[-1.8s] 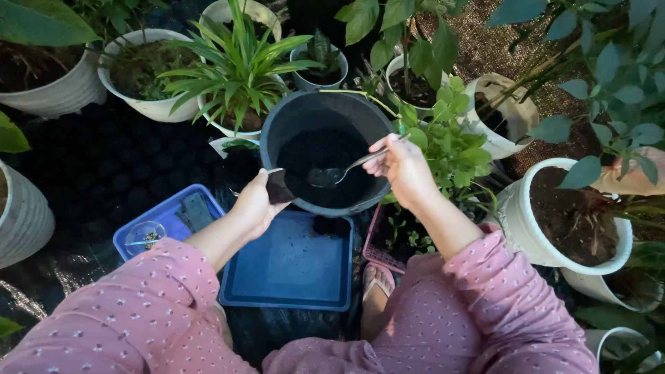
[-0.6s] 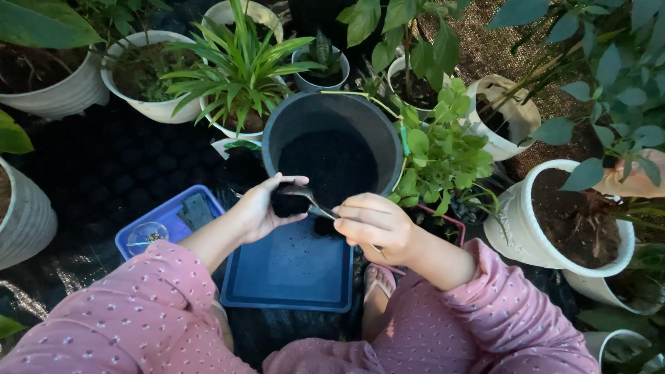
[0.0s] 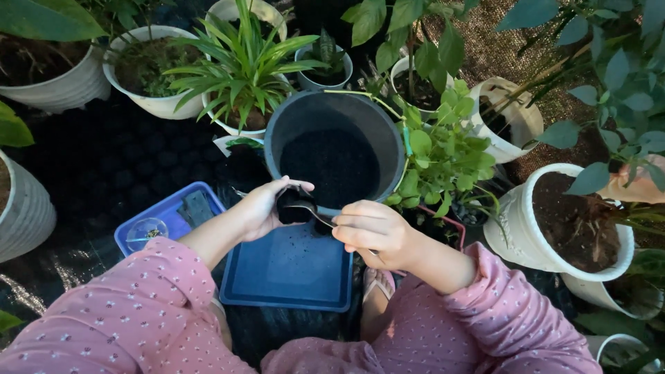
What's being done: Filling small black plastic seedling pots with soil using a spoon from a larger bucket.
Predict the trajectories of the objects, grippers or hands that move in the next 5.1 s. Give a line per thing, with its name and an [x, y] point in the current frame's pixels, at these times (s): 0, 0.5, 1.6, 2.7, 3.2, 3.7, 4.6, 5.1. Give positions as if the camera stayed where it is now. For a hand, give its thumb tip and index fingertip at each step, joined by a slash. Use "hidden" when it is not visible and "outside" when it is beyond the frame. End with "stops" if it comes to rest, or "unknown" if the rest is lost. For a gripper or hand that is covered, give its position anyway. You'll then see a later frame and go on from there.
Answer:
metal spoon: [327, 221] [326, 223] [318, 232] [318, 228] [322, 213] [318, 212] [342, 171] [338, 182]
small black plastic seedling pot: [294, 207] [293, 207] [289, 199] [287, 195] stops
left hand: [286, 176]/[310, 183] [286, 176]/[310, 183] [280, 168]/[308, 171] [275, 166]/[303, 166] [278, 167]/[304, 171] [274, 167]/[299, 170] [264, 165]/[289, 167] [268, 167]/[291, 167]
right hand: [345, 243]/[333, 232] [340, 251]/[329, 234] [338, 263]/[324, 246] [343, 262]/[324, 243] [340, 250]/[327, 229] [336, 249]/[323, 228] [344, 168]/[338, 166] [336, 180]/[331, 181]

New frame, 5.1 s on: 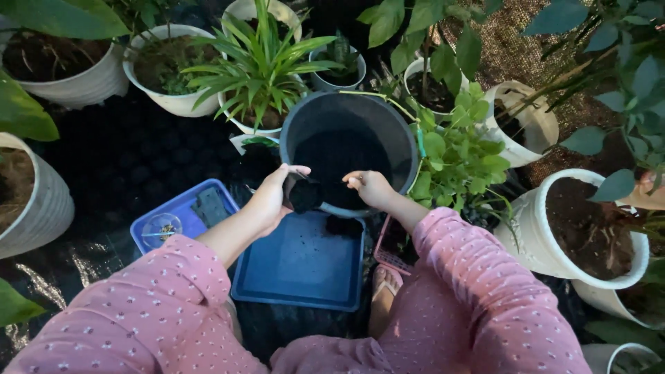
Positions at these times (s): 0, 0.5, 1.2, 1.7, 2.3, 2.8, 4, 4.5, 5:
metal spoon: [351, 183] [366, 183] [362, 191] [360, 189] [363, 189] [364, 190] [384, 160] [375, 170] [346, 228]
left hand: [286, 166]/[309, 167] [287, 165]/[310, 165] [288, 167]/[312, 167] [287, 169]/[311, 167] [285, 169]/[311, 168] [286, 169]/[312, 166] [281, 168]/[298, 171] [290, 173]/[307, 179] [303, 172]/[327, 181]
right hand: [350, 181]/[344, 181] [386, 169]/[372, 174] [373, 182]/[362, 184] [376, 176]/[364, 181] [379, 175]/[368, 181] [377, 176]/[367, 182] [424, 138]/[402, 145] [416, 151]/[392, 160] [352, 266]/[343, 245]

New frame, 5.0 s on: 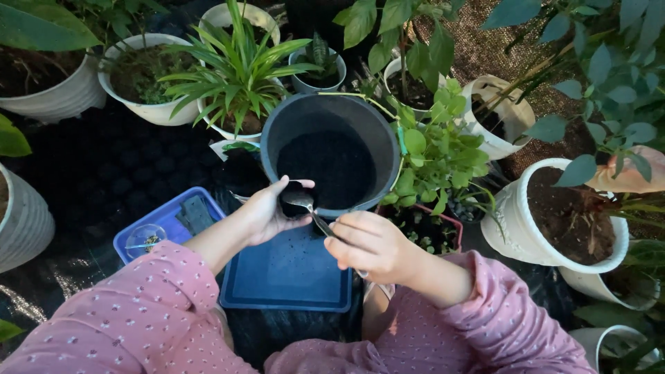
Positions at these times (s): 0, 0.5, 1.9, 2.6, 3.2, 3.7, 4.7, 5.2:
metal spoon: [323, 225] [331, 225] [326, 230] [328, 218] [326, 230] [327, 222] [327, 206] [318, 217]
left hand: [285, 174]/[311, 181] [289, 180]/[313, 190] [285, 174]/[309, 180] [283, 176]/[307, 180] [290, 178]/[311, 187] [286, 174]/[311, 185] [275, 170]/[300, 167] [275, 168]/[300, 165]
right hand: [330, 262]/[322, 242] [358, 262]/[336, 237] [349, 254]/[331, 237] [350, 242]/[333, 225] [352, 251]/[331, 234] [349, 250]/[330, 229] [347, 236]/[332, 217] [336, 251]/[320, 233]

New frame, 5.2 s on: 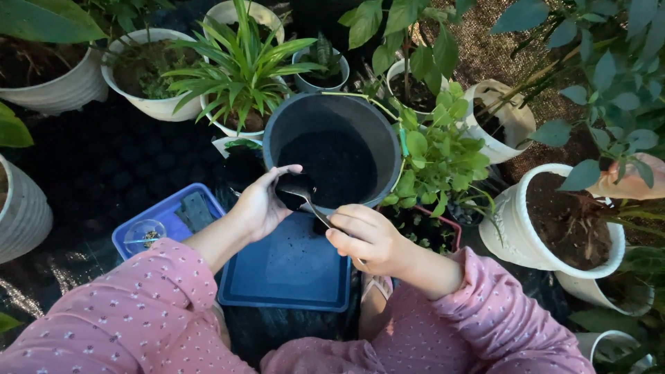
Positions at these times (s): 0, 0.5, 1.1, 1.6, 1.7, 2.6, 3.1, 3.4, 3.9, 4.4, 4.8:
metal spoon: [320, 215] [326, 196] [344, 179] [341, 187] [341, 187] [364, 162] [349, 173] [323, 213] [336, 216] stops
small black plastic seedling pot: [293, 191] [283, 190] [281, 191] [285, 192] [286, 193] [279, 190] [289, 194] [291, 195] [293, 203] stops
left hand: [276, 166]/[301, 164] [264, 168]/[288, 165] [263, 169]/[285, 167] [270, 170]/[289, 168] [272, 172]/[291, 169] [264, 172]/[281, 168] [271, 174]/[290, 179] [279, 172]/[300, 181] [282, 179]/[305, 184] [285, 180]/[307, 186] [281, 178]/[304, 181]
right hand: [338, 249]/[322, 231] [368, 238]/[345, 219] [345, 179]/[341, 178] [345, 180]/[337, 185] [356, 174]/[345, 180] [397, 144]/[376, 150] [387, 157]/[361, 164] [337, 236]/[328, 221] [359, 234]/[345, 223] [351, 228]/[339, 220] [344, 231]/[335, 222]

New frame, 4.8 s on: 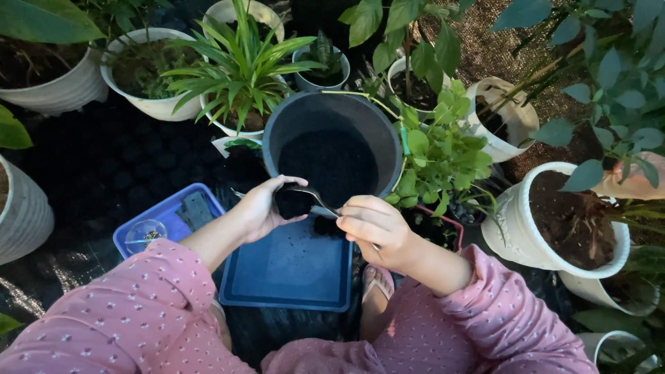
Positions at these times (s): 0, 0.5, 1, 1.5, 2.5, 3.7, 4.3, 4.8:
metal spoon: [332, 211] [328, 220] [327, 219] [329, 217] [342, 174] [355, 184] stops
left hand: [282, 175]/[305, 179] [283, 173]/[306, 177] [286, 176]/[309, 182] [278, 172]/[302, 175] [269, 171]/[292, 171] [270, 176]/[293, 172] stops
right hand: [346, 228]/[336, 219] [346, 239]/[334, 228] [340, 239]/[331, 228] [345, 243]/[333, 230] [346, 171]/[339, 170] [369, 173]/[357, 177] stops

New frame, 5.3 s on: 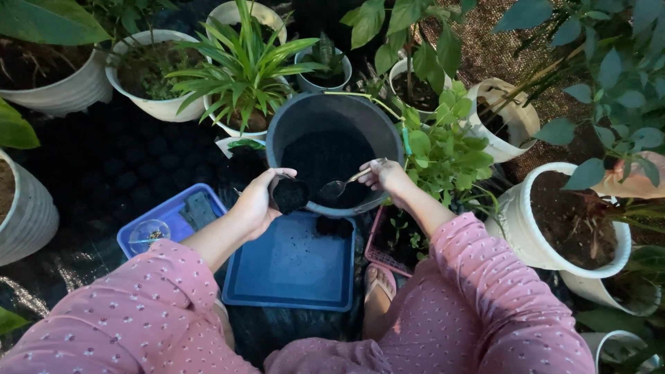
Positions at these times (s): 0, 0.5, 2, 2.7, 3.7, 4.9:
metal spoon: [356, 177] [347, 185] [367, 148] [344, 175] [340, 207] [332, 214]
small black plastic seedling pot: [288, 194] [290, 194] [282, 186] [290, 191] [295, 199] [296, 205]
left hand: [273, 171]/[295, 168] [271, 171]/[295, 169] [266, 167]/[285, 169] [277, 168]/[296, 176] [285, 172]/[308, 181] [287, 179]/[309, 185]
right hand: [376, 161]/[362, 167] [357, 179]/[346, 180] [403, 134]/[385, 137] [370, 175]/[357, 174] [371, 221]/[347, 211] [342, 229]/[336, 221]

